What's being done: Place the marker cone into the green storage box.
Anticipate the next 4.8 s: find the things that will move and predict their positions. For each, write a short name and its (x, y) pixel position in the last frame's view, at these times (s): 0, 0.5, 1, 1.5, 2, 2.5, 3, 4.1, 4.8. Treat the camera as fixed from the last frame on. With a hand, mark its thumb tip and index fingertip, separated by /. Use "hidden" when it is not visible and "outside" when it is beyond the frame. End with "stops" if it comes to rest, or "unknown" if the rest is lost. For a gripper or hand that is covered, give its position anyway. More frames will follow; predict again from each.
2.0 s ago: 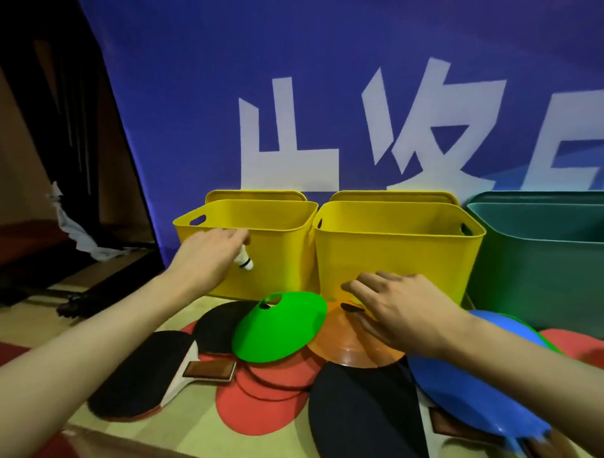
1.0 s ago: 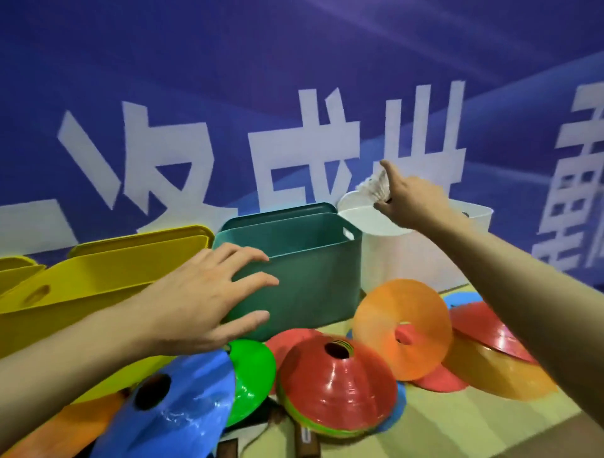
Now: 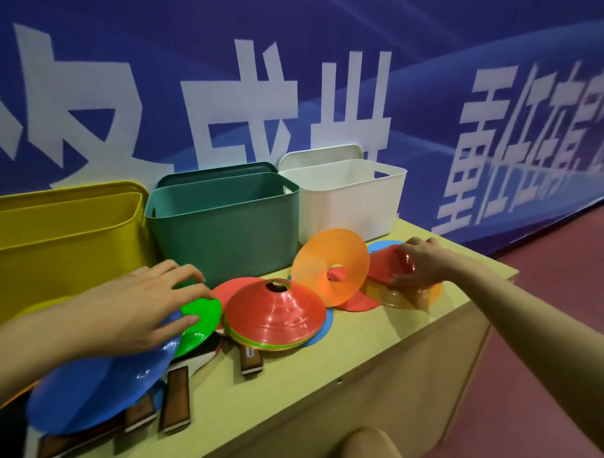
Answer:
red and orange stacked marker cones: (401, 274) (394, 280) (395, 280) (407, 280) (386, 219) (186, 179) hidden hidden hidden
orange marker cone: (330, 267) (330, 267) (330, 267) (330, 267) (330, 267) (330, 267) (330, 267) (337, 261) (203, 206)
left hand: (199, 318)/(224, 295) (211, 341)/(236, 316) (206, 344)/(235, 317) (192, 343)/(226, 313) (186, 340)/(206, 317) (112, 354)/(134, 329) (172, 326)/(185, 288) (347, 249)/(338, 254) (195, 179)/(180, 164)
right hand: (387, 283)/(394, 249) (385, 307)/(382, 260) (390, 293)/(387, 255) (393, 276)/(395, 250) (389, 209)/(402, 199) (193, 160)/(197, 157) (334, 201)/(329, 196) (386, 278)/(391, 271) (268, 308)/(272, 284)

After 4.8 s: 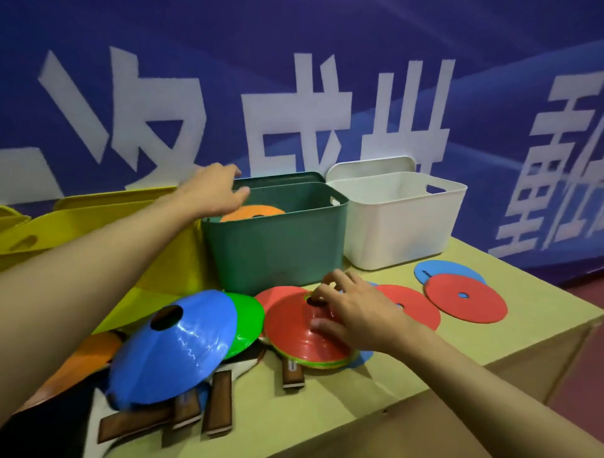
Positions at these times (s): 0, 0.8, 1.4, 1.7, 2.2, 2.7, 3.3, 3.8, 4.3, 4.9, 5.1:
red and yellow stacked marker cones: (310, 329) (259, 215) (275, 213) hidden hidden hidden hidden hidden hidden hidden hidden
blue marker cone: (176, 347) (176, 347) (176, 347) (176, 347) (199, 332) (220, 307) (259, 191) hidden hidden hidden hidden
yellow marker cone: (142, 304) (142, 304) (142, 304) (142, 304) (142, 304) (153, 312) (137, 315) (208, 211) (265, 207) hidden hidden
green marker cone: (243, 322) (243, 322) (243, 322) (243, 322) (243, 322) (243, 322) (243, 322) (243, 322) (243, 322) (205, 330) (211, 318)
left hand: (248, 188)/(235, 172) (143, 320)/(166, 297) (155, 346)/(160, 332) (150, 338)/(162, 315) (112, 353)/(139, 309) (123, 347)/(140, 302) (101, 364)/(126, 285) (205, 232)/(204, 177) (270, 218)/(267, 174) (59, 339)/(87, 310) (42, 357)/(71, 323)
right hand: (311, 323)/(315, 297) (240, 205)/(258, 192) (261, 185)/(261, 188) (198, 268)/(196, 254) (188, 337)/(197, 307) (201, 305)/(222, 285) (240, 186)/(266, 169) (279, 241)/(284, 241) (308, 260)/(309, 263) (184, 334)/(205, 305) (184, 318)/(202, 293)

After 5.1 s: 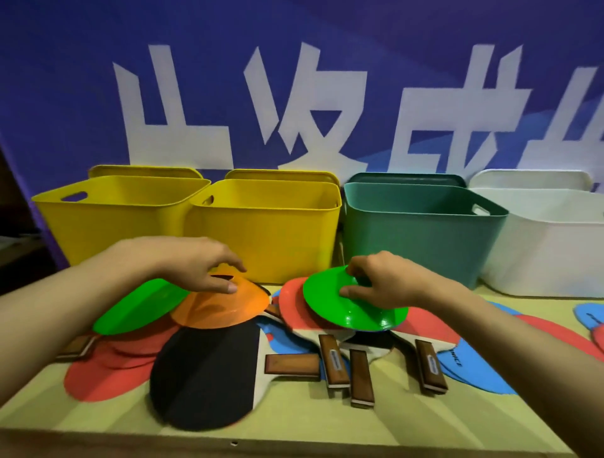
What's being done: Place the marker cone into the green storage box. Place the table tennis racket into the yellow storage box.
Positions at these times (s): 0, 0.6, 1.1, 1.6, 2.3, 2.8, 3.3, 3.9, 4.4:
green marker cone: (353, 298) (415, 167) hidden hidden hidden hidden hidden hidden hidden
orange marker cone: (220, 302) (220, 302) (220, 302) (220, 302) (281, 250) (414, 185) hidden hidden hidden
green marker cone: (140, 306) (140, 306) (140, 306) (127, 301) (152, 293) (208, 244) (336, 191) (439, 211) hidden
left hand: (239, 291)/(250, 271) (273, 285)/(281, 271) (233, 279)/(243, 266) (134, 334)/(162, 270) (163, 323)/(181, 262) (213, 281)/(229, 218) (329, 224)/(347, 179) (426, 224)/(434, 193) (206, 322)/(212, 305)
right hand: (339, 292)/(348, 273) (402, 153)/(431, 159) (395, 192)/(405, 201) (238, 276)/(237, 256) (277, 240)/(275, 218) (410, 161)/(412, 155) (433, 216)/(428, 215) (509, 303)/(496, 302) (335, 310)/(327, 306)

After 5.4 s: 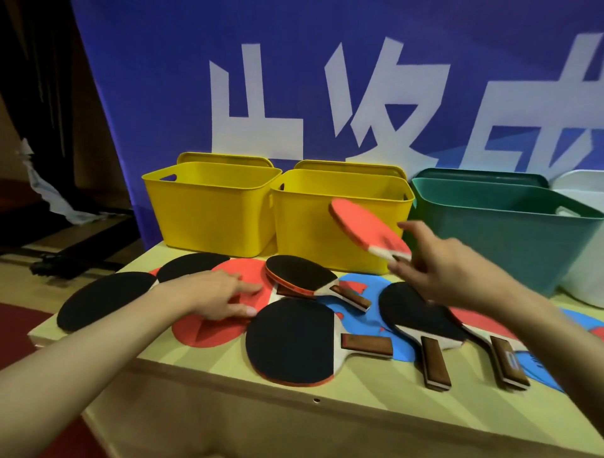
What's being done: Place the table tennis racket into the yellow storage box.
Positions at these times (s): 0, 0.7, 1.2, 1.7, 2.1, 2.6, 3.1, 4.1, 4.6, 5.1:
red table tennis racket: (486, 329) (486, 329) (486, 329) (479, 311) (479, 312) (381, 178) (355, 193) hidden hidden hidden
black table tennis racket: (420, 316) (420, 316) (420, 316) (420, 316) (420, 316) (420, 316) (420, 316) (423, 316) (420, 217) (336, 185)
left hand: (258, 314)/(264, 283) (255, 312)/(270, 283) (255, 311)/(271, 286) (311, 299)/(292, 295) (318, 351)/(318, 318) (307, 358)/(318, 322) (308, 355)/(316, 318) (305, 357)/(320, 326) (307, 359)/(325, 316) (307, 354)/(318, 309)
right hand: (389, 263)/(397, 225) (348, 194)/(349, 194) (374, 176)/(363, 178) (478, 331)/(506, 322) (500, 342)/(511, 313) (449, 203)/(436, 194) (355, 184)/(360, 186) (452, 348)/(463, 334) (462, 255)/(460, 242) (362, 184)/(362, 179)

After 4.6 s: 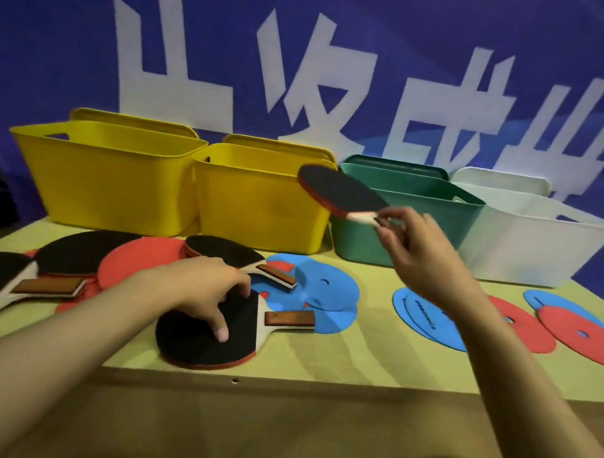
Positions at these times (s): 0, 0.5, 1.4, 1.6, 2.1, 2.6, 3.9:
black table tennis racket: (345, 195) (268, 162) hidden hidden hidden hidden hidden
black table tennis racket: (228, 254) (228, 254) (230, 255) (229, 256) (229, 244) (261, 141) hidden
black table tennis racket: (215, 328) (215, 328) (215, 328) (215, 328) (215, 328) (215, 328) (228, 324)
left hand: (227, 341)/(249, 296) (228, 335)/(243, 289) (244, 337)/(254, 288) (238, 340)/(248, 287) (234, 336)/(246, 298) (233, 332)/(243, 296) (181, 305)/(188, 280)
right hand: (380, 231)/(379, 219) (294, 163)/(295, 157) (268, 277)/(276, 269) (269, 276)/(278, 267) (277, 253)/(287, 247) (302, 151)/(311, 150) (298, 328)/(292, 317)

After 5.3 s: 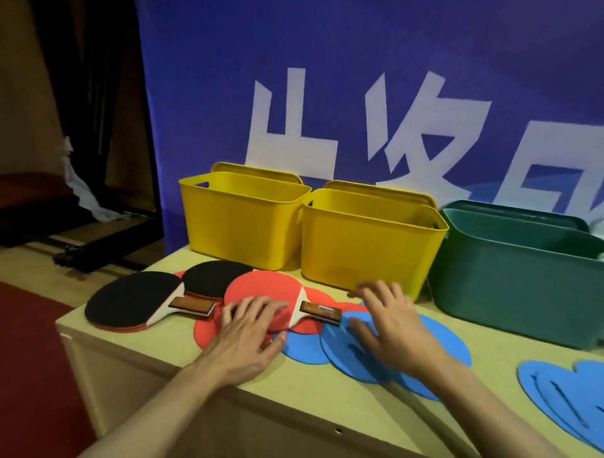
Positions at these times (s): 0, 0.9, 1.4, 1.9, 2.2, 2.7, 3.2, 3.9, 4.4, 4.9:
red table tennis racket: (268, 298) (283, 303) (312, 281) (356, 199) (356, 206) hidden hidden hidden hidden hidden
black table tennis racket: (215, 279) (215, 279) (215, 279) (215, 279) (215, 279) (215, 279) (223, 273) (344, 190) hidden hidden
black table tennis racket: (138, 300) (138, 300) (138, 300) (138, 300) (138, 300) (138, 300) (138, 300) (138, 300) (138, 300) (160, 301)
left hand: (285, 331)/(288, 304) (269, 315)/(272, 289) (266, 312)/(262, 276) (269, 314)/(270, 284) (269, 313)/(271, 285) (226, 314)/(224, 292) (227, 319)/(227, 295) (265, 311)/(263, 283) (264, 306)/(265, 279) (164, 309)/(174, 271)
right hand: (351, 317)/(351, 296) (330, 322)/(336, 310) (376, 288)/(379, 277) (406, 203)/(418, 200) (361, 237)/(369, 214) (283, 306)/(286, 280) (278, 275)/(279, 273) (403, 196)/(402, 192) (359, 221)/(358, 204) (188, 327)/(205, 303)

